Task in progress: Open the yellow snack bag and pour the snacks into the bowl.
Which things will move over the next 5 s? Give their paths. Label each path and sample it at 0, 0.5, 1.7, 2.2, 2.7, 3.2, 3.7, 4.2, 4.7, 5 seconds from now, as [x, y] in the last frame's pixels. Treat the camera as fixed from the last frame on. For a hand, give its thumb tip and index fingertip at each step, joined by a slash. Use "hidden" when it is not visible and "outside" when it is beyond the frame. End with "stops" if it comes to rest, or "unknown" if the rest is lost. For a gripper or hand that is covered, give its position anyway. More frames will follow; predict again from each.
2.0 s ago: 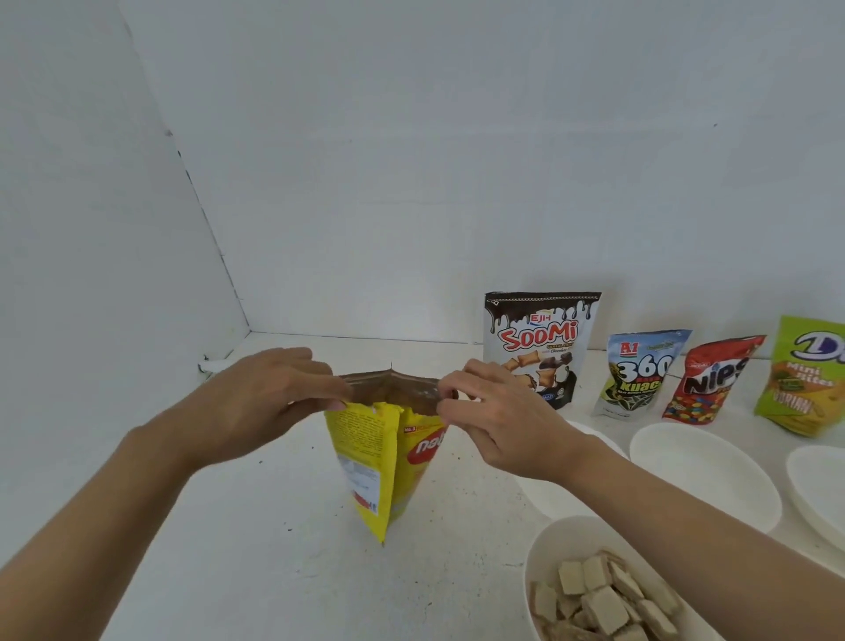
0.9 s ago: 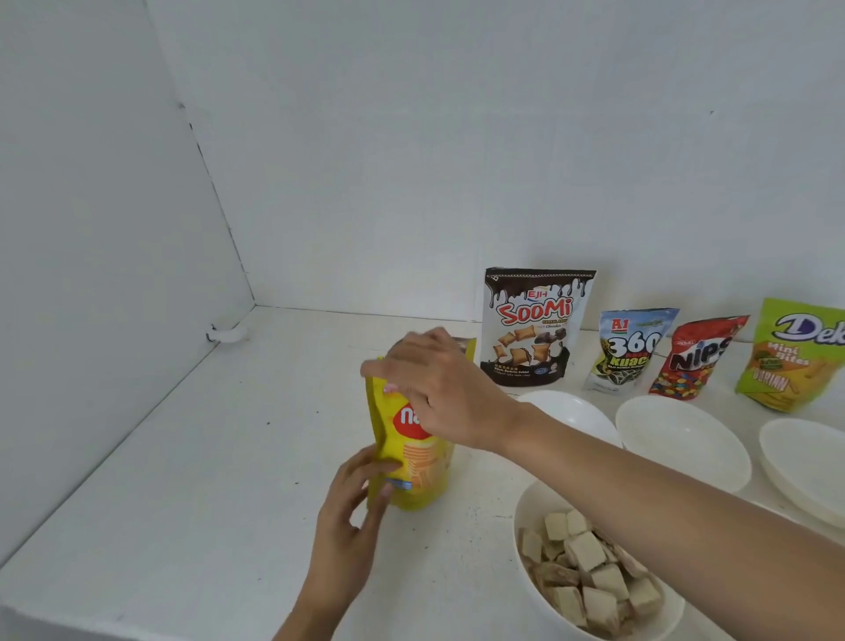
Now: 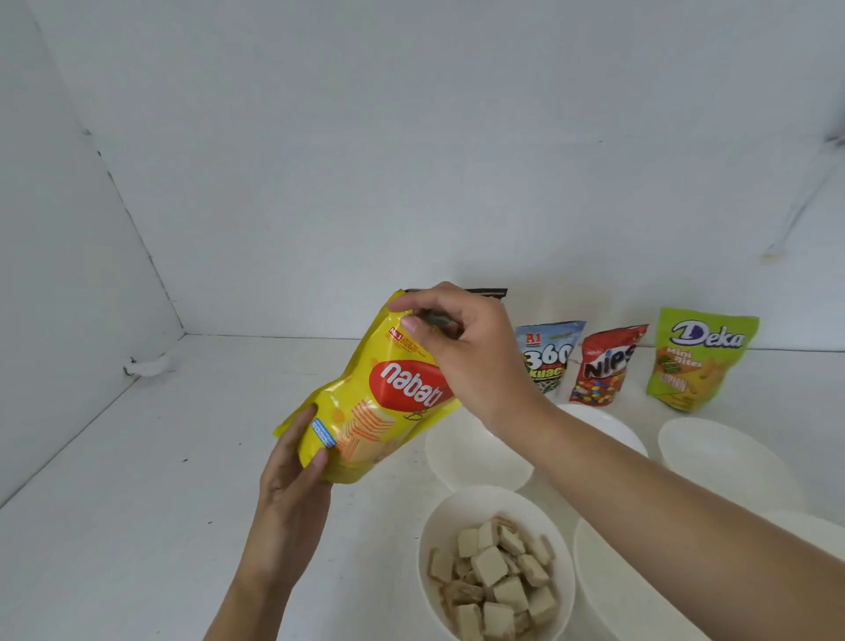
yellow Nabati snack bag: [380, 397] [526, 422] [623, 504] [644, 512] [655, 509] [654, 514] [653, 518] [656, 506] [662, 506] [662, 499]
left hand: [323, 454]/[325, 405] [435, 448]/[434, 397] [561, 488]/[564, 444] [610, 490]/[589, 441] [630, 486]/[616, 440] [629, 486]/[608, 438] [636, 481]/[610, 434] [640, 480]/[614, 429] [657, 470]/[633, 419] [656, 469]/[628, 415]
right hand: [408, 319]/[393, 308] [593, 342]/[592, 321] [704, 486]/[709, 476] [707, 505]/[722, 500] [709, 505]/[730, 500] [708, 513]/[725, 503] [708, 523]/[723, 513] [715, 511]/[732, 503] [721, 512]/[739, 508] [726, 503]/[740, 497]

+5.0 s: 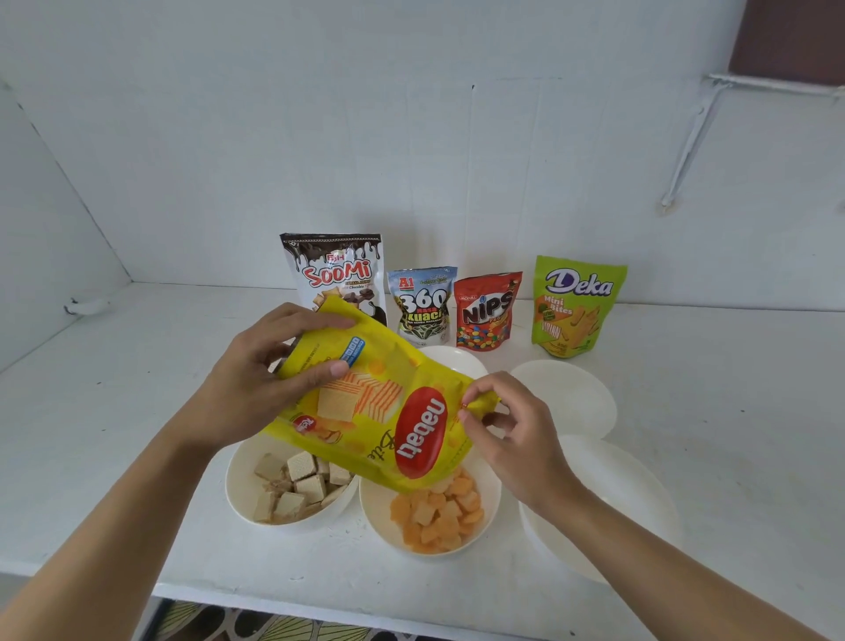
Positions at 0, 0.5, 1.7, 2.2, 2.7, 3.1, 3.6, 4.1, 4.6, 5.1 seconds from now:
yellow Nabati snack bag: [374, 397] [376, 389] [376, 387] [377, 381] [390, 373] [402, 376] [416, 369] [415, 387] [414, 392] [411, 375]
left hand: [338, 362]/[349, 324] [344, 346]/[356, 313] [351, 329]/[358, 303] [359, 325]/[371, 294] [397, 312]/[409, 293] [404, 342]/[437, 295] [411, 338]/[439, 287] [414, 351]/[441, 303] [405, 372]/[433, 314] [391, 346]/[408, 296]
right hand: [462, 410]/[466, 403] [457, 414]/[460, 404] [456, 419]/[462, 411] [455, 421]/[462, 412] [460, 424]/[472, 419] [468, 429]/[485, 424] [472, 425]/[491, 418] [468, 440]/[488, 432] [472, 442]/[489, 435] [476, 421]/[497, 404]

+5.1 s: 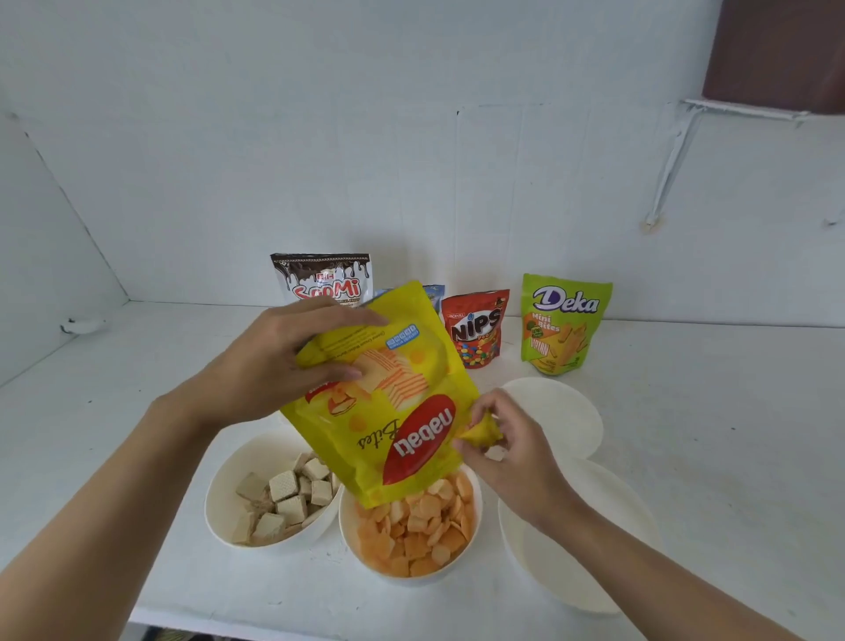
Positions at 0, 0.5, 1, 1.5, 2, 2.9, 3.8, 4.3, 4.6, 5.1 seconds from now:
yellow Nabati snack bag: [387, 394] [377, 402] [361, 405] [349, 403] [385, 381] [396, 379] [390, 384] [334, 373] [221, 407] outside
left hand: [364, 365]/[382, 316] [333, 401]/[322, 356] [311, 410]/[287, 358] [311, 367]/[320, 326] [324, 411]/[309, 357] [369, 427]/[370, 387] [369, 446]/[339, 381] [333, 433]/[323, 403] [207, 375]/[214, 356] outside
right hand: [454, 440]/[475, 423] [425, 437]/[436, 387] [405, 424]/[429, 370] [426, 432]/[450, 393] [452, 426]/[476, 404] [451, 423]/[466, 403] [447, 421]/[471, 387] [403, 370]/[405, 353] [303, 353]/[308, 325] outside

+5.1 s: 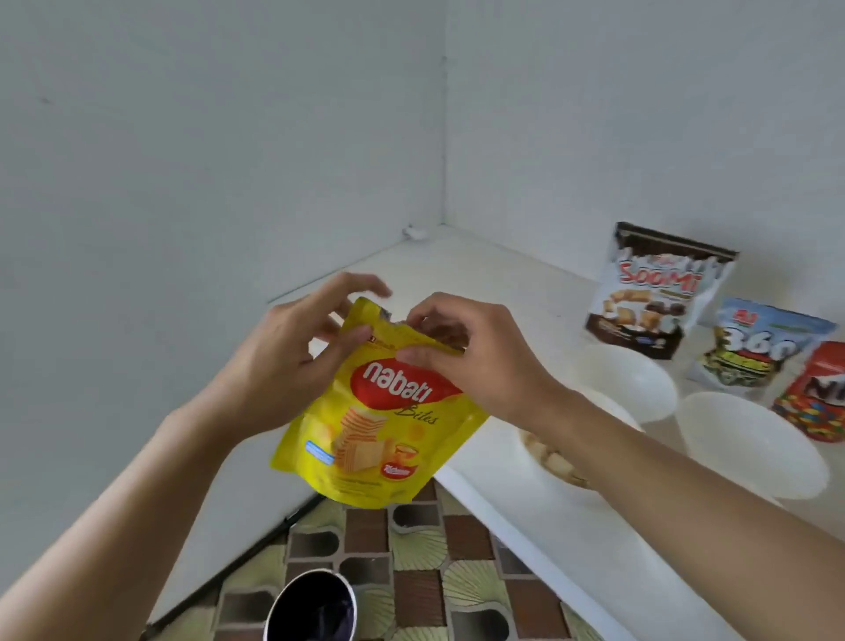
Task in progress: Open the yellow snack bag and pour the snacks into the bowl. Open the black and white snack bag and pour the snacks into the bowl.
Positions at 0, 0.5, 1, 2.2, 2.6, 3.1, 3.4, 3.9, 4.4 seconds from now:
yellow Nabati snack bag: [379, 412] [161, 476] [215, 530] [206, 544] hidden hidden hidden hidden hidden
black and white SooMi snack bag: [654, 291] [654, 291] [654, 291] [654, 291] [654, 291] [654, 291] [654, 291] [650, 278] [649, 251]
left hand: [369, 323]/[388, 292] [161, 457]/[170, 442] [193, 529]/[216, 526] [225, 405]/[240, 400] [387, 322]/[401, 328] [629, 264]/[645, 261] [646, 238]/[653, 227] [642, 242]/[653, 236] [628, 206]/[641, 207]
right hand: [399, 350]/[407, 328] [249, 442]/[242, 429] [274, 511]/[256, 511] [268, 415]/[270, 414] [452, 329]/[454, 335] [716, 276]/[713, 277] [704, 249]/[709, 241] [696, 262]/[690, 251] [701, 237]/[696, 224]

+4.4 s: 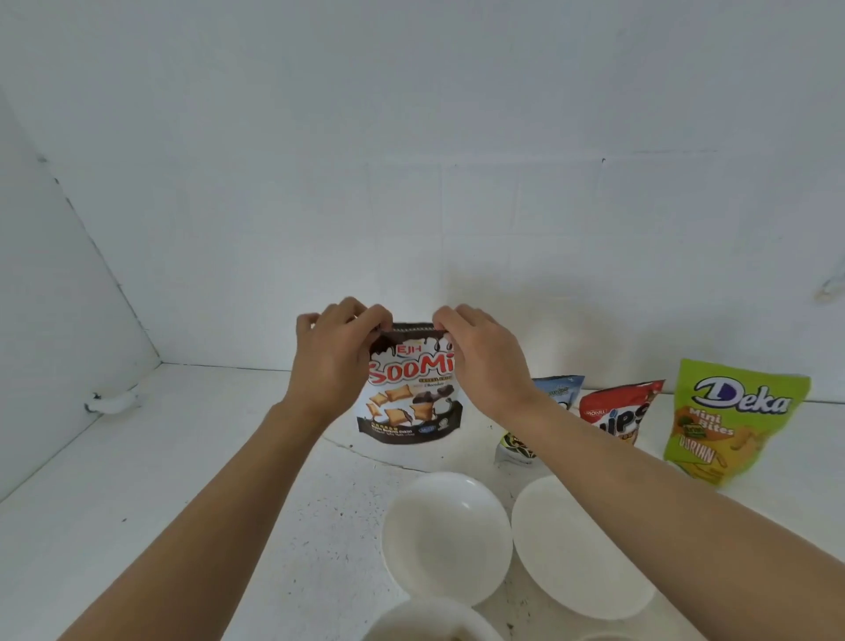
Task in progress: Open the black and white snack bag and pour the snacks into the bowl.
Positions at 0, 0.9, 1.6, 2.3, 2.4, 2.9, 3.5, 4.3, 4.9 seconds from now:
black and white SooMi snack bag: [409, 383] [210, 537] [196, 551] [214, 555] [211, 556] [210, 555] [219, 569] stops
left hand: [365, 330]/[379, 326] [117, 474]/[156, 458] [126, 484]/[163, 470] [161, 482]/[183, 492] [158, 485]/[183, 491] [169, 480]/[184, 491] [189, 485]/[216, 497] [188, 503]/[211, 497] [190, 497]/[209, 494]
right hand: [452, 342]/[442, 332] [242, 451]/[228, 445] [198, 476]/[194, 471] [240, 474]/[228, 457] [230, 480]/[227, 457] [235, 471]/[222, 463] [217, 462]/[224, 445] [202, 489]/[215, 483] [207, 503]/[213, 486]

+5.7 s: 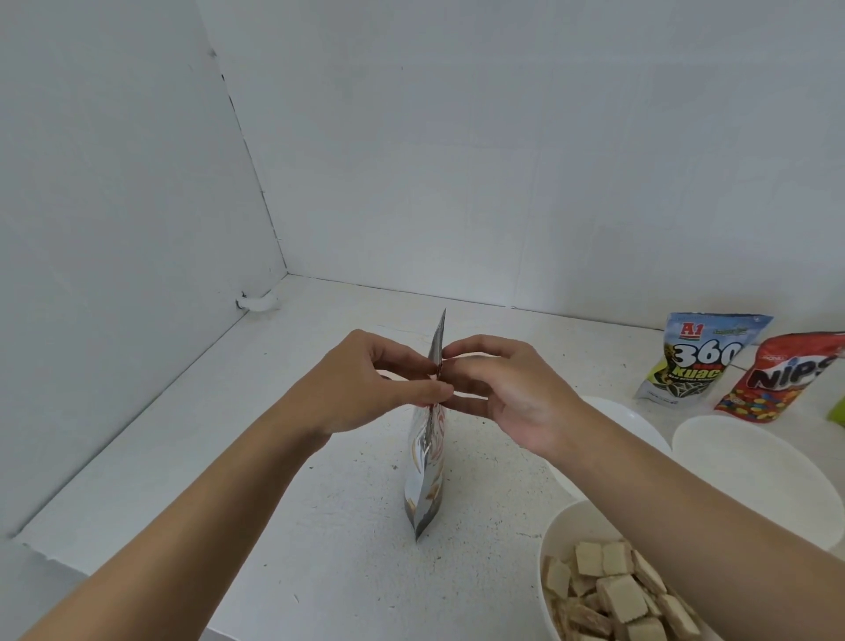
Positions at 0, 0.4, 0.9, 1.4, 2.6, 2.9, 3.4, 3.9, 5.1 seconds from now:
black and white SooMi snack bag: [426, 439] [434, 442] [435, 448] [435, 447] [433, 442] [435, 445] [436, 450] [434, 461] [434, 459]
left hand: [452, 381]/[451, 373] [397, 355]/[424, 353] [399, 376]/[409, 363] [401, 372]/[411, 365] [410, 372]/[407, 360] [406, 366]/[397, 359] [421, 371]/[410, 368] [416, 384]/[411, 382] [437, 384]/[440, 400]
right hand: [446, 376]/[441, 361] [455, 348]/[452, 342] [463, 370]/[448, 358] [463, 373]/[447, 358] [470, 372]/[453, 355] [475, 365]/[450, 352] [448, 368]/[440, 366] [453, 384]/[474, 385] [469, 370]/[469, 375]

